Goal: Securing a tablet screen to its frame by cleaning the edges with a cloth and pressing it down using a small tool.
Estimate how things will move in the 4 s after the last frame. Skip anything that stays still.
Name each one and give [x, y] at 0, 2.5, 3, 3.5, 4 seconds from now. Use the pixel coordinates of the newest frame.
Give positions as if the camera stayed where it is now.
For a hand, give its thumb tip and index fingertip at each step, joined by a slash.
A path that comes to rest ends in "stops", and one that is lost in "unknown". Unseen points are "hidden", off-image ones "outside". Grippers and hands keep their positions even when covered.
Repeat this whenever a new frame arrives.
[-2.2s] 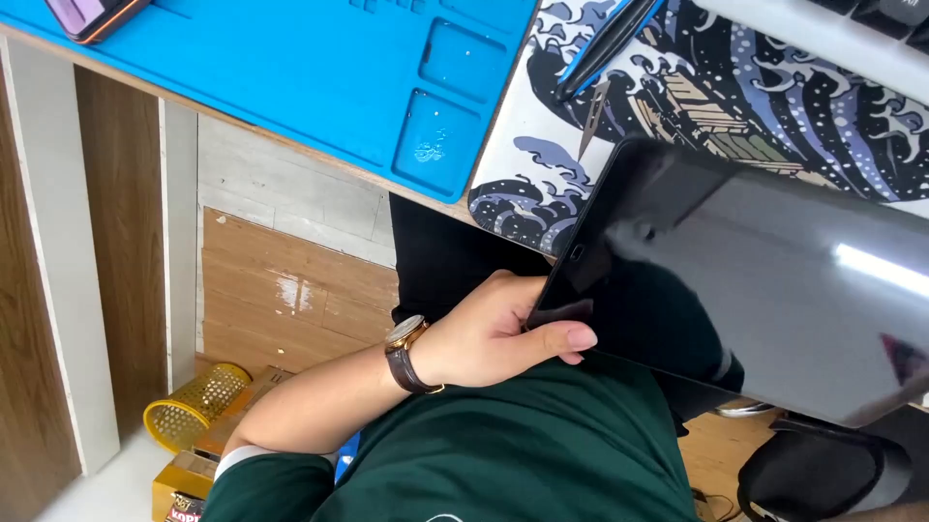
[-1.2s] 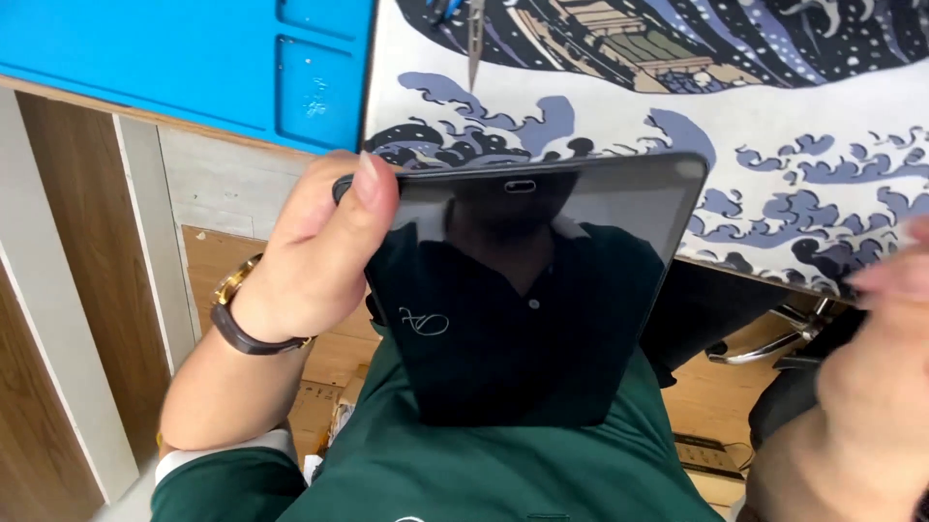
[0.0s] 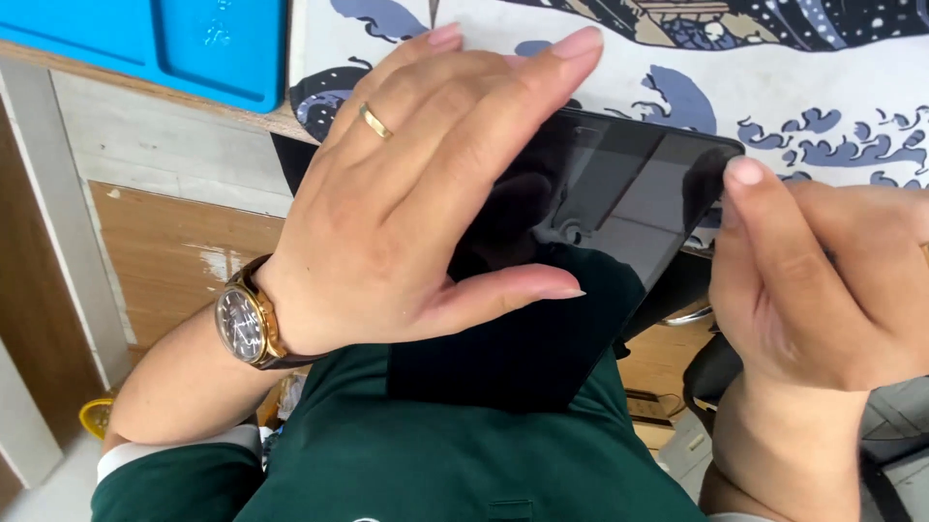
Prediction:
black tablet: [515, 261] [561, 232] [575, 232] [495, 221] [531, 220]
left hand: [589, 285]/[569, 63] [569, 245]/[574, 138] [578, 243]/[587, 140] [568, 237]/[584, 140] [567, 237]/[592, 144]

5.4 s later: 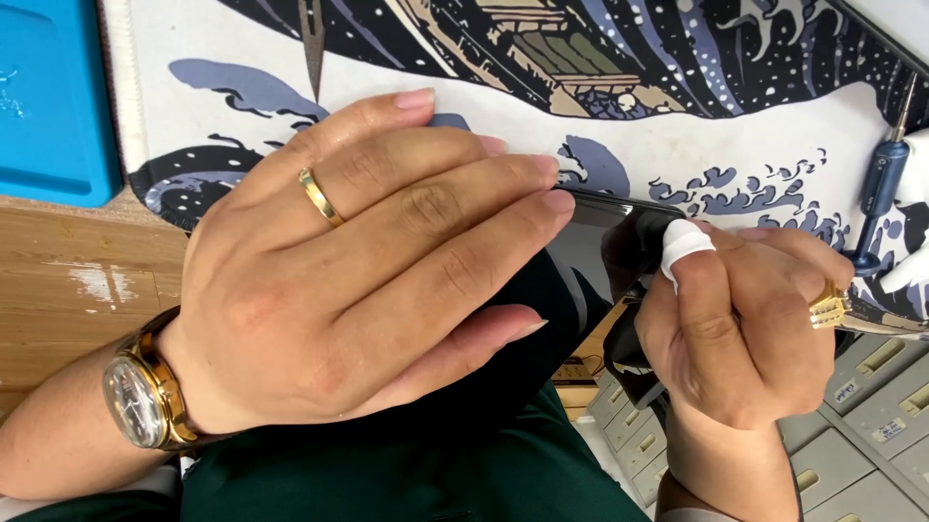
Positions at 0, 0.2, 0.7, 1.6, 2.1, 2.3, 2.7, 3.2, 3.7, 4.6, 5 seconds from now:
black tablet: [501, 297] [503, 295] [516, 290] [506, 296] [499, 304] [501, 303] [499, 299] [500, 297] [498, 305] [591, 337] [617, 334]
small white cloth: [682, 244] [683, 241] [669, 268] [688, 243] [677, 233] [679, 238] [720, 264] [699, 259] [684, 242] [659, 271] [653, 241]
left hand: [540, 311]/[554, 205] [539, 307]/[557, 205] [539, 302]/[561, 203] [546, 309]/[561, 201] [539, 314]/[561, 206] [530, 315]/[554, 203] [524, 303]/[552, 198] [536, 300]/[558, 195] [528, 312]/[552, 204] [573, 314]/[568, 206] [654, 251]/[632, 198]
right hand: [694, 241]/[677, 248] [694, 235]/[675, 253] [671, 263]/[664, 281] [687, 244]/[685, 247] [688, 233]/[674, 244] [704, 238]/[688, 241] [712, 263]/[723, 261] [681, 273]/[696, 266] [702, 253]/[675, 256] [674, 311]/[661, 288] [694, 259]/[675, 240]

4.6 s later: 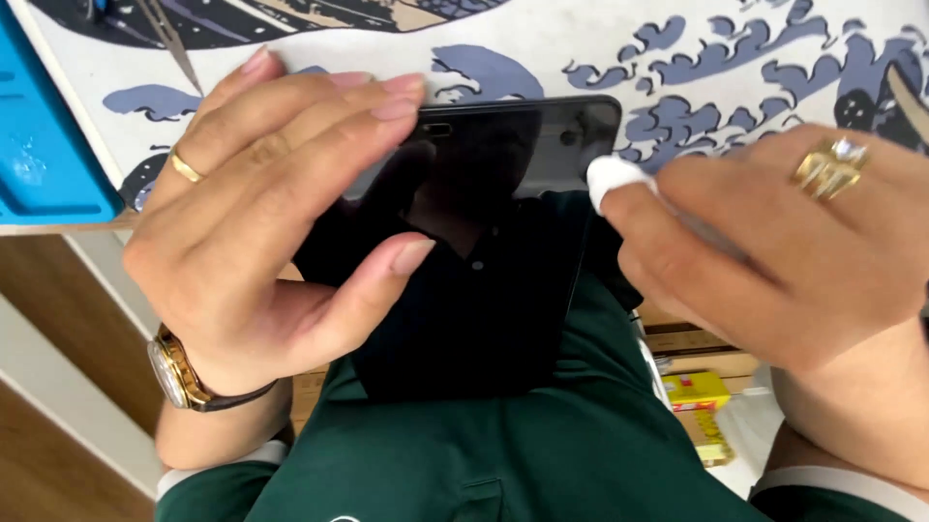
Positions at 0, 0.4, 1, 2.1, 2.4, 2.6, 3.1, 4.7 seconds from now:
black tablet: [462, 254] [524, 251] [558, 220] [562, 216] [545, 223] [541, 223] [549, 223] [539, 238]
small white cloth: [614, 177] [620, 145] [623, 155] [616, 153] [609, 186] [612, 186] [608, 198] [595, 165]
left hand: [418, 230]/[400, 125] [516, 147]/[493, 97] [608, 80]/[572, 108] [602, 108]/[539, 121] [578, 101]/[554, 120] [589, 97]/[541, 131] [603, 112]/[530, 121] [545, 126]/[553, 110]
right hand: [639, 219]/[627, 197] [688, 153]/[648, 137] [652, 156]/[623, 148] [636, 168]/[625, 158] [610, 211]/[613, 190] [607, 211]/[615, 190] [605, 227]/[610, 200] [599, 185]/[599, 172]

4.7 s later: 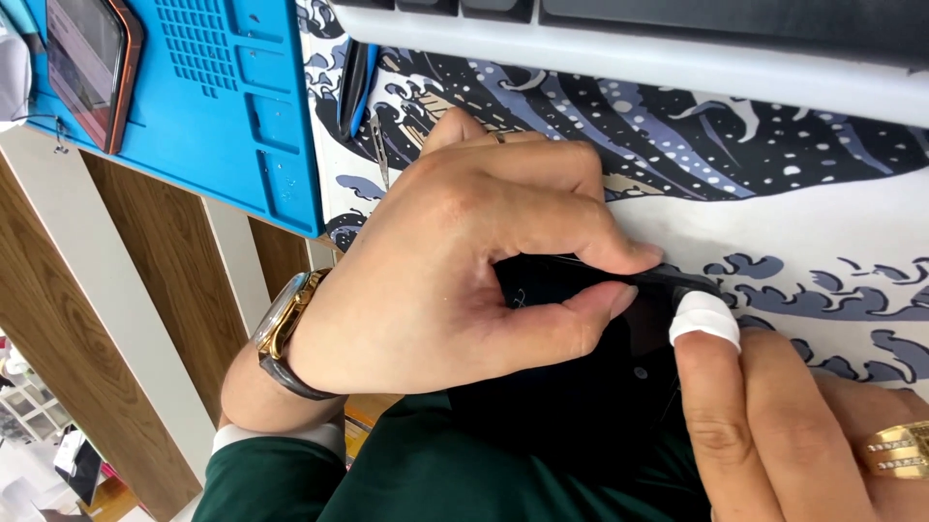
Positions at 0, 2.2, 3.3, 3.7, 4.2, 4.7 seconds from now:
black tablet: [581, 384] [390, 480] [541, 402] [532, 406] [524, 411] [520, 397]
small white cloth: [704, 319] [861, 381] [659, 342] [636, 330] [646, 358] [722, 411]
left hand: [628, 292]/[637, 284] [442, 363]/[429, 385] [540, 296]/[599, 293] [544, 297]/[599, 295] [535, 301]/[591, 299] [532, 294]/[587, 295]
right hand: [701, 340]/[704, 329] [882, 466]/[857, 374] [639, 371]/[663, 361] [656, 350]/[640, 348] [664, 380]/[667, 355] [738, 420]/[743, 420]

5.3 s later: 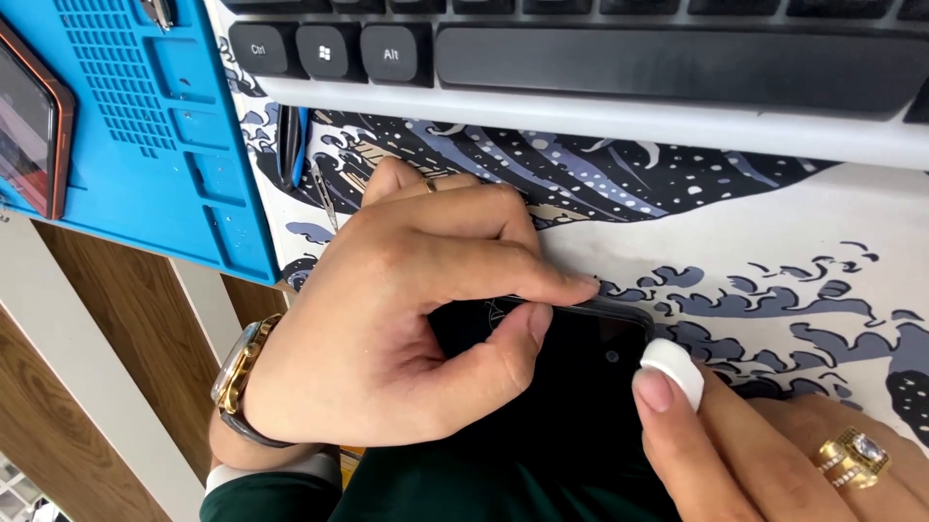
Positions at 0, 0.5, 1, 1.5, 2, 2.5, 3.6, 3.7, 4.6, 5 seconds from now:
black tablet: [540, 410] [541, 405] [540, 421] [536, 439] [549, 407] [543, 398] [523, 422] [526, 422] [578, 422] [568, 422]
small white cloth: [674, 367] [663, 343] [652, 323] [634, 318] [715, 424] [656, 343] [630, 316] [627, 326] [656, 342] [652, 328]
left hand: [538, 310]/[587, 305] [538, 311]/[586, 298] [541, 314]/[580, 304] [536, 327]/[590, 319] [543, 311]/[601, 299] [533, 312]/[586, 301] [528, 317]/[575, 310] [525, 318]/[576, 315] [622, 334]/[570, 322] [586, 327]/[578, 318]
right hand: [649, 402]/[652, 371] [643, 362]/[644, 342] [637, 348]/[630, 320] [674, 396]/[620, 324] [739, 446]/[769, 423] [646, 376]/[653, 347] [638, 344]/[613, 315] [641, 365]/[611, 330] [665, 379]/[653, 343] [656, 358]/[647, 324]

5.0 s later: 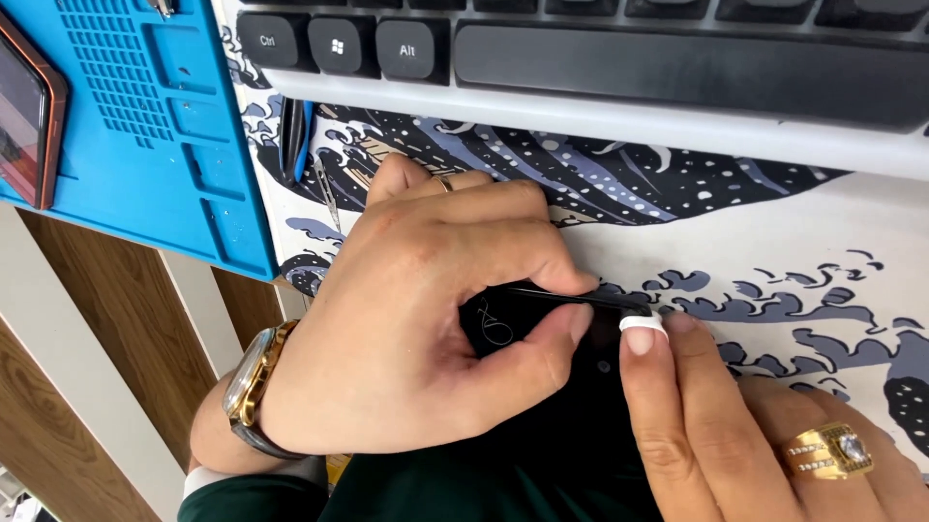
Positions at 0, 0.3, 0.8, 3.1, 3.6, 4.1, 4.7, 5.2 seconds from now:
black tablet: [559, 413] [548, 418] [490, 439] [249, 407] [237, 391] [238, 389] [245, 395] [249, 393]
blue precision screwdriver: hidden hidden hidden hidden [398, 248] [389, 255] [582, 316] [531, 325]
left hand: [578, 320]/[571, 311] [524, 325]/[571, 312] [567, 332]/[546, 337] [233, 337]/[270, 335] [232, 325]/[263, 336] [239, 325]/[260, 342] [249, 332]/[269, 345] [255, 331]/[274, 338]
right hand: [646, 353]/[637, 319] [642, 349]/[633, 312] [668, 363]/[641, 297] unknown

